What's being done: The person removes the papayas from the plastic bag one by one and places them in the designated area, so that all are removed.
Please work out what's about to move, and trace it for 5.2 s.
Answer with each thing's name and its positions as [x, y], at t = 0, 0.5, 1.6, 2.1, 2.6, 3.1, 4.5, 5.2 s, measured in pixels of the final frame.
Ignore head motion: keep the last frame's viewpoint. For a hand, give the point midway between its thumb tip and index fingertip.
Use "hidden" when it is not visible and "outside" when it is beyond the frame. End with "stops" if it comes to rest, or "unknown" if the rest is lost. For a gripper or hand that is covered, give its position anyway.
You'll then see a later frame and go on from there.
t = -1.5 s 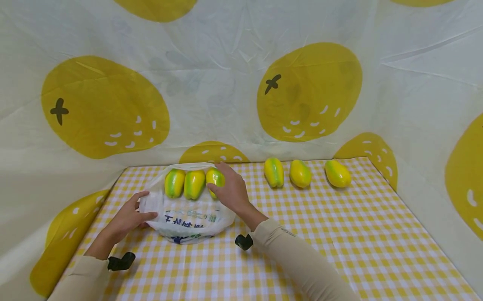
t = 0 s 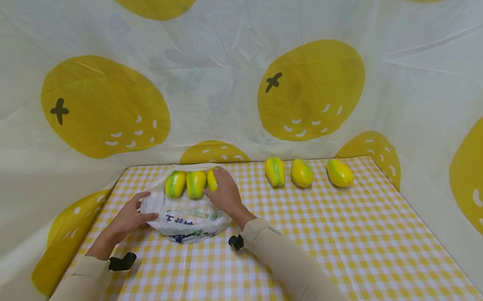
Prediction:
yellow-green papaya: [214, 181] [214, 180] [213, 183] [211, 182] [213, 178] [224, 175] [255, 173] [272, 173]
right hand: [213, 180] [217, 180] [214, 182] [214, 181] [215, 177] [226, 174] [258, 171] [275, 173]

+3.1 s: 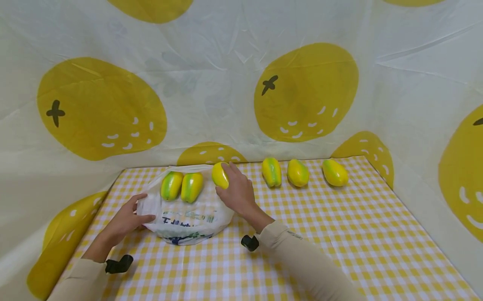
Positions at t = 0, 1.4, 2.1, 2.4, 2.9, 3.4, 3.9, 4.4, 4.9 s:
yellow-green papaya: [221, 176] [252, 173] [269, 173] [277, 175] [288, 176] [297, 178] [308, 180] [317, 181] [325, 182]
right hand: [223, 175] [255, 171] [272, 173] [280, 174] [291, 176] [301, 178] [313, 180] [323, 180] [330, 181]

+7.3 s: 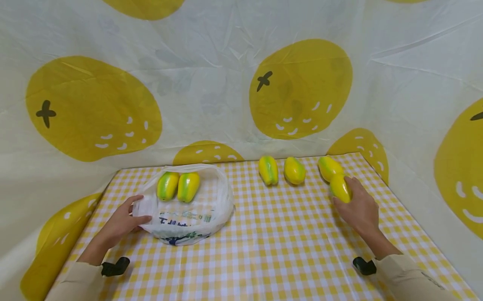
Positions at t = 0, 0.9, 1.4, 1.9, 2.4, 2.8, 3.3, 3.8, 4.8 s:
yellow-green papaya: [341, 189] [340, 194] [338, 194] [338, 194] [344, 201] stops
right hand: [347, 188] [346, 193] [344, 193] [340, 193] [338, 190] [334, 185] [317, 180] [285, 181] [248, 182]

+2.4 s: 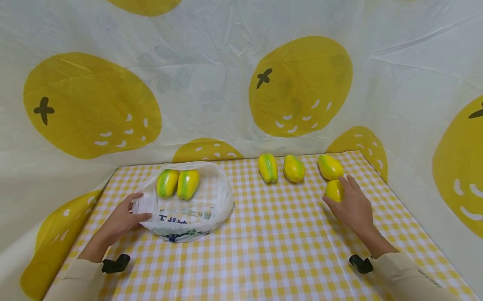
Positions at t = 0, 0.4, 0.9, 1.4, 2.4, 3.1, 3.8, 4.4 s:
right hand: [337, 188] [333, 183] [316, 178] [284, 179] [247, 180] [221, 180] [203, 181] [195, 180]

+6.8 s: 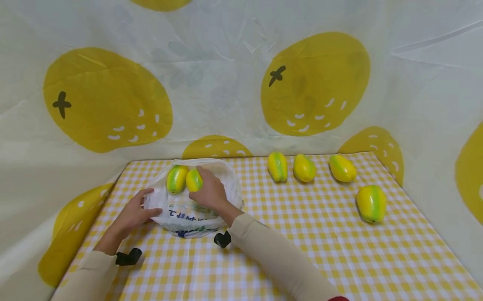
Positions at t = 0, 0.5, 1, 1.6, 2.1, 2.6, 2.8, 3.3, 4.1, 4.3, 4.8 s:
yellow-green papaya: [195, 181] [198, 180] [206, 182] [220, 180] [230, 182] [242, 182] [246, 182] [256, 182] [274, 182] [278, 183] [287, 185]
right hand: [198, 179] [201, 181] [209, 181] [223, 179] [233, 180] [245, 181] [249, 181] [260, 181] [276, 181] [281, 181] [290, 184]

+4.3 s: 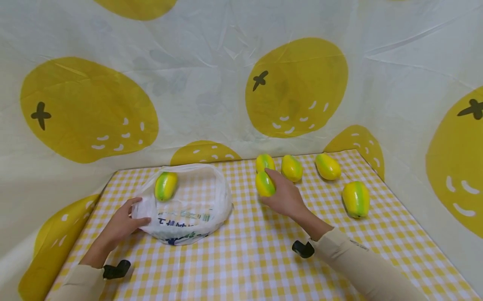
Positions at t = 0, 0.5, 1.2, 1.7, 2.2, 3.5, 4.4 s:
yellow-green papaya: [266, 185] [275, 186] [286, 188] [294, 188] [300, 189] [298, 192] [299, 194]
right hand: [269, 183] [278, 185] [290, 187] [299, 188] [305, 187] [302, 189] [300, 189]

